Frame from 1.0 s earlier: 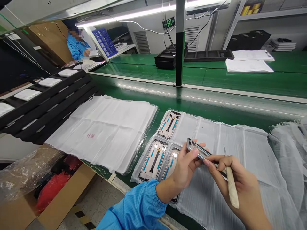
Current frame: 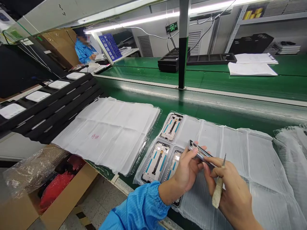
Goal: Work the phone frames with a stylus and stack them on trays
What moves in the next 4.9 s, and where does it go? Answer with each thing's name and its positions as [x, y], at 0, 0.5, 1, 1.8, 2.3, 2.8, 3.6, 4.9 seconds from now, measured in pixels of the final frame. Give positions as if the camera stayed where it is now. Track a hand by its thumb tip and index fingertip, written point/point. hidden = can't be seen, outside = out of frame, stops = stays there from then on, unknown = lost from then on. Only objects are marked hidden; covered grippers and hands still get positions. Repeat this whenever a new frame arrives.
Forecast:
stylus with tape-wrapped handle: [220, 183] [220, 182] [221, 182] [221, 183] [222, 182] [240, 190] [213, 179] [208, 186]
phone frame with blue strips: [205, 156] [205, 157] [206, 157] [206, 158] [206, 158] [210, 163] [210, 162] [204, 158]
left hand: [197, 147]/[197, 144] [200, 149]/[197, 146] [199, 148]/[197, 146] [201, 150]/[198, 148] [201, 148]/[198, 148] [192, 144]/[204, 147] [184, 140]/[207, 148] [184, 141]/[201, 146]
right hand: [207, 167]/[211, 178] [209, 165]/[213, 177] [208, 166]/[214, 177] [209, 164]/[213, 178] [210, 165]/[214, 179] [222, 168]/[216, 160] [199, 168]/[195, 168] [199, 172]/[194, 168]

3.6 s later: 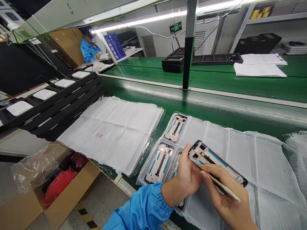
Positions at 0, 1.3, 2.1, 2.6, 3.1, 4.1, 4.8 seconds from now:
stylus with tape-wrapped handle: [221, 185] [215, 192] [209, 186] [217, 202] [204, 192] [235, 216] [208, 196]
phone frame with blue strips: [217, 166] [210, 161] [205, 159] [210, 163] [203, 161] [222, 170] [222, 168]
left hand: [189, 142]/[213, 151] [188, 142]/[207, 149] [189, 144]/[215, 156] [191, 144]/[222, 152] [195, 144]/[218, 152] [210, 148]/[215, 157] [206, 145]/[211, 159]
right hand: [206, 172]/[201, 172] [206, 176]/[200, 172] [206, 178]/[199, 172] [210, 185]/[204, 184] [196, 188]/[201, 183] [224, 192]/[221, 194] [201, 185]/[202, 185]

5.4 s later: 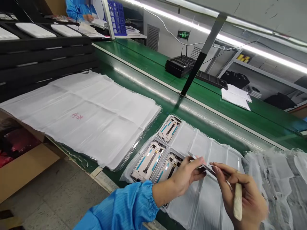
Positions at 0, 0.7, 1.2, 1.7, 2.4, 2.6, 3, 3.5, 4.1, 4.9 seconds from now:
stylus with tape-wrapped handle: [238, 194] [220, 198] [217, 195] [217, 194] [223, 192] [225, 191] [224, 190] [210, 189] [222, 195] [212, 192]
phone frame with blue strips: [211, 169] [205, 167] [202, 167] [203, 167] [205, 167] [204, 167] [206, 167] [207, 166] [206, 166] [204, 164]
left hand: [203, 157]/[198, 160] [205, 159]/[195, 159] [203, 158]/[194, 160] [203, 157]/[193, 158] [205, 159]/[193, 156] [205, 159]/[193, 155] [205, 160]/[193, 153] [198, 154]/[201, 156] [181, 147]/[200, 153] [182, 147]/[201, 152]
right hand: [215, 170]/[226, 182] [208, 174]/[215, 192] [205, 174]/[210, 187] [205, 173]/[211, 184] [210, 171]/[216, 183] [212, 173]/[216, 183] [209, 174]/[214, 182] [202, 177]/[202, 182] [210, 176]/[207, 163] [198, 176]/[196, 176]

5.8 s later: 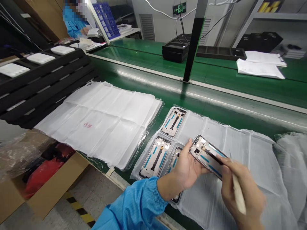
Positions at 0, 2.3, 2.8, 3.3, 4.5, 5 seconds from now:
stylus with tape-wrapped handle: [237, 188] hidden [186, 113] [193, 105] [240, 160] [240, 159]
phone frame with blue strips: [174, 121] [174, 121] [174, 120] [173, 120] [225, 181] [230, 185]
left hand: [189, 140]/[212, 145] [184, 133]/[182, 139] [160, 124]/[160, 127] [158, 123]/[156, 127] [215, 157]/[217, 162] [219, 164]/[223, 164]

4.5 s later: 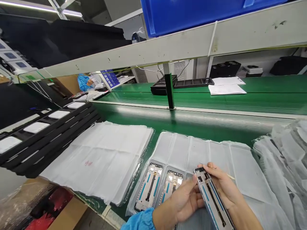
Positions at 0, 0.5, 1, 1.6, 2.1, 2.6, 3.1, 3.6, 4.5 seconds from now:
stylus with tape-wrapped handle: [226, 175] [223, 174] [208, 184] [189, 197] [197, 202] [209, 192] [208, 193] [215, 193] [211, 199]
phone frame with blue strips: [213, 200] [214, 203] [199, 166] [193, 167] [194, 167] [199, 176] [199, 177] [196, 173] [193, 173]
left hand: [196, 175]/[207, 181] [199, 181]/[209, 182] [180, 160]/[182, 161] [183, 162]/[185, 163] [181, 162]/[183, 163] [189, 166]/[185, 167] [191, 168]/[188, 169] stops
right hand: [203, 166]/[209, 169] [204, 165]/[208, 168] [195, 194]/[199, 206] [183, 180]/[187, 190] [189, 182]/[192, 194] [204, 178]/[202, 185] [201, 178]/[202, 191] [202, 175]/[209, 186] [205, 182]/[205, 193]

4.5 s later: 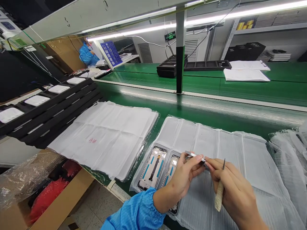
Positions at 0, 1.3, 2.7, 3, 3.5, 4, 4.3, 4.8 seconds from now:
stylus with tape-wrapped handle: [220, 188] [220, 190] [225, 193] [226, 197] [226, 197] [230, 195] [247, 200] [243, 195]
left hand: [202, 156]/[194, 156] [202, 156]/[194, 155] [203, 157]/[196, 158] [205, 159]/[198, 159] [207, 160]/[198, 160] [206, 158]/[198, 160] [204, 156]/[198, 159] [205, 159]/[198, 159]
right hand: [214, 170]/[213, 181] [211, 170]/[213, 181] [214, 173]/[217, 185] [218, 177]/[217, 187] [221, 182]/[217, 190] [216, 171]/[222, 187] [221, 173]/[234, 185] [217, 170]/[231, 181]

